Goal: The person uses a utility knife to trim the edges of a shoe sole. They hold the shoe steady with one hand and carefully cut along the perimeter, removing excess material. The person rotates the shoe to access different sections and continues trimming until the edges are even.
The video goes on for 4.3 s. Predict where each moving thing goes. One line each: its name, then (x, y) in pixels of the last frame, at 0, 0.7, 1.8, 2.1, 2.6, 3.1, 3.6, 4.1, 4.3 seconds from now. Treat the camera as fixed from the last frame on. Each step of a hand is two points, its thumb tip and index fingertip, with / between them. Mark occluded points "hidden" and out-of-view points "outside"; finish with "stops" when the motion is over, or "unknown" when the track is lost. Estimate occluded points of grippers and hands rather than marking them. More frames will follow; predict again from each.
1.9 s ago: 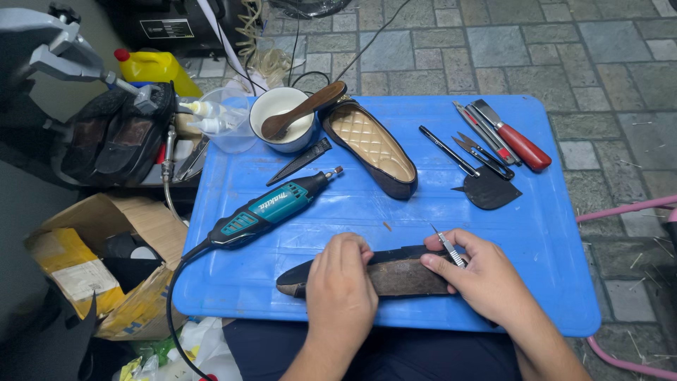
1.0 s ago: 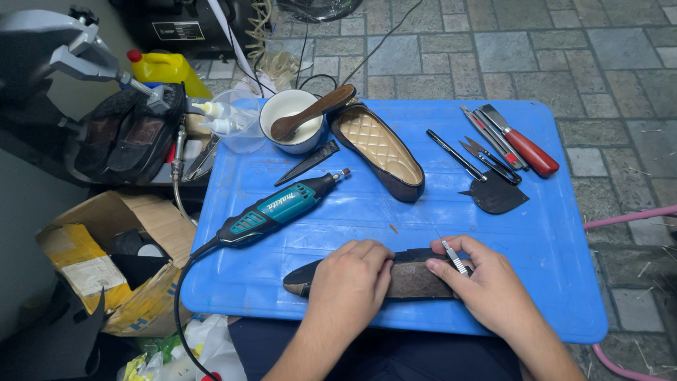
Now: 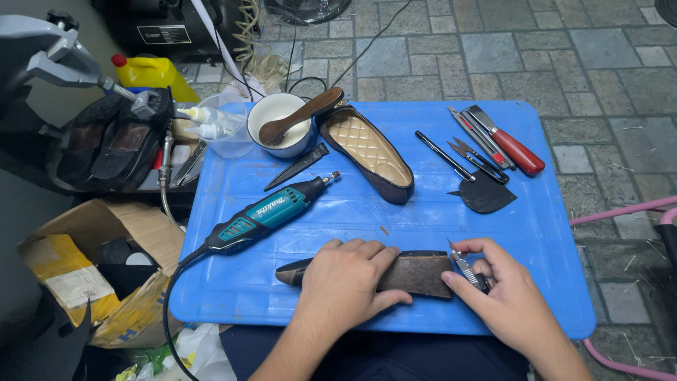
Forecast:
brown flat shoe with black strap: (370, 274) (374, 268) (352, 299) (338, 318) stops
utility knife with black and red handle: (475, 283) (472, 281) (460, 293) (440, 306) (446, 302) (450, 282) (449, 275) (450, 282) (452, 284)
left hand: (410, 304)/(389, 255) (411, 292)/(393, 251) (392, 306)/(373, 254) (403, 306)/(362, 271) (398, 304)/(369, 270) (399, 311)/(377, 272) (407, 304)/(376, 271) (396, 292)/(377, 271) (393, 289)/(376, 273)
right hand: (447, 278)/(453, 253) (439, 279)/(449, 249) (424, 294)/(419, 265) (406, 306)/(405, 266) (413, 301)/(415, 278) (412, 301)/(413, 280) (409, 300)/(412, 277) (404, 300)/(414, 279) (403, 296)/(411, 278)

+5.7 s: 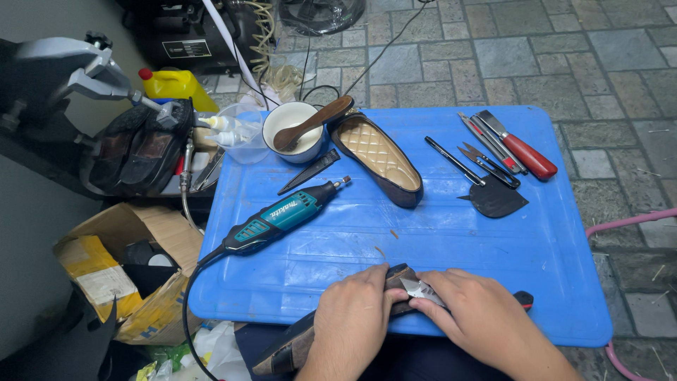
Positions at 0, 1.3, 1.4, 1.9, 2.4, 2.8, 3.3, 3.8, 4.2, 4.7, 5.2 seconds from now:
utility knife with black and red handle: (460, 295) (459, 292) (457, 290) (454, 273) (458, 280) (461, 292) (456, 280) (449, 271) (447, 272) (449, 276) (455, 284)
right hand: (415, 304)/(418, 278) (413, 289)/(420, 272) (415, 290)/(418, 269) (417, 300)/(417, 276) (415, 295)/(419, 281) (412, 295)/(418, 272) (414, 297)/(417, 275) (414, 302)/(415, 272) (412, 300)/(415, 277) (414, 294)/(414, 278) (413, 294)/(415, 276)

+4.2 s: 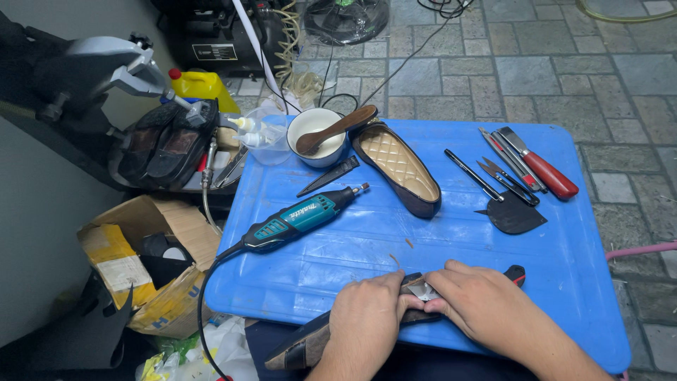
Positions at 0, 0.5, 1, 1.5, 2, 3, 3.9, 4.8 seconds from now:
utility knife with black and red handle: (463, 284) (466, 288) (472, 296) (474, 303) (464, 284) (471, 304) (460, 312) (462, 277)
right hand: (426, 310)/(430, 287) (428, 304)/(429, 288) (428, 304)/(431, 286) (427, 304)/(436, 291) (430, 310)/(433, 285) (426, 308)/(431, 275) (417, 299)/(418, 264) (427, 297)/(407, 268)

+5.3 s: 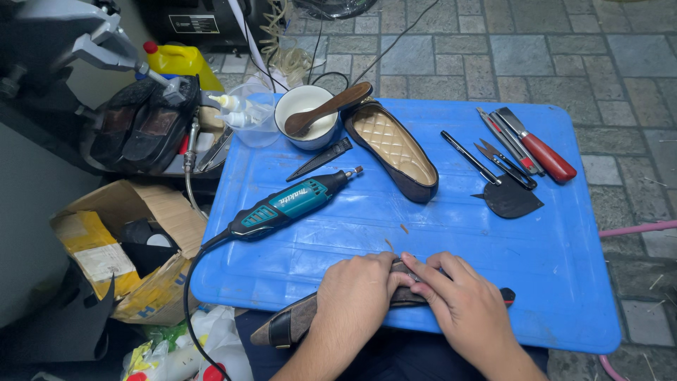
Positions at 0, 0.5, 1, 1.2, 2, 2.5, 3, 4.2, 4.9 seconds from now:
brown flat shoe with black strap: (347, 304) (349, 306) (348, 307) (349, 307) (352, 309) (353, 312) (351, 310) (353, 316) (352, 310)
utility knife with black and red handle: (457, 285) (468, 295) (467, 282) (467, 275) (472, 283) (472, 300) (470, 287) (471, 315) (470, 285)
left hand: (411, 278)/(387, 266) (419, 280)/(391, 270) (419, 281)/(393, 269) (420, 281)/(395, 272) (417, 280)/(397, 271) (417, 281)/(400, 275) (426, 284)/(403, 269) (429, 286)/(402, 265) (432, 293)/(404, 268)
right hand: (414, 288)/(404, 256) (429, 284)/(429, 252) (430, 290)/(425, 269) (430, 288)/(425, 268) (428, 290)/(435, 285) (426, 295)/(428, 282) (436, 296)/(431, 282) (435, 304)/(436, 276) (439, 299)/(433, 283)

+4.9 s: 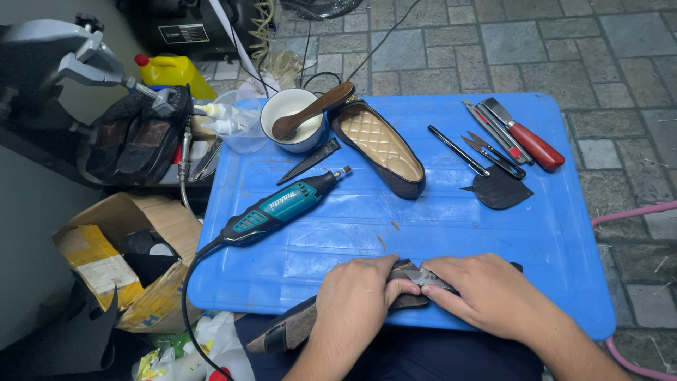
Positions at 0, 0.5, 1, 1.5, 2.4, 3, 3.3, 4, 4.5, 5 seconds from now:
utility knife with black and red handle: (459, 276) (466, 285) (463, 303) (462, 280) (461, 290) (458, 302) (456, 311) (465, 297) (460, 280) (464, 290)

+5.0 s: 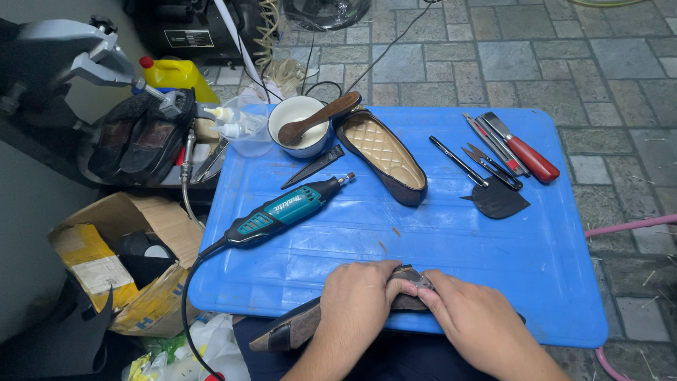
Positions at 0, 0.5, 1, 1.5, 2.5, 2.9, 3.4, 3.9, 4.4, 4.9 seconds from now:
brown flat shoe with black strap: (344, 310) (344, 312) (339, 299) (340, 298) (340, 298) (339, 299) (339, 300) (340, 301) (321, 326) (340, 333)
utility knife with black and red handle: (465, 298) (465, 302) (457, 300) (460, 293) (455, 289) (450, 304) (448, 305) (457, 299) (427, 324) (420, 300)
left hand: (418, 286)/(395, 273) (417, 287)/(400, 269) (415, 293)/(396, 267) (417, 303)/(397, 274) (416, 298)/(394, 270) (415, 300)/(390, 272) (417, 299)/(390, 272) (417, 300)/(394, 274) (397, 304)/(376, 282) (344, 329)/(333, 305)
right hand: (424, 294)/(428, 282) (426, 305)/(421, 261) (423, 292)/(407, 258) (426, 293)/(408, 261) (420, 289)/(406, 260) (425, 291)/(411, 261) (425, 289)/(412, 265) (427, 294)/(406, 263) (405, 309)/(397, 274) (404, 307)/(390, 273)

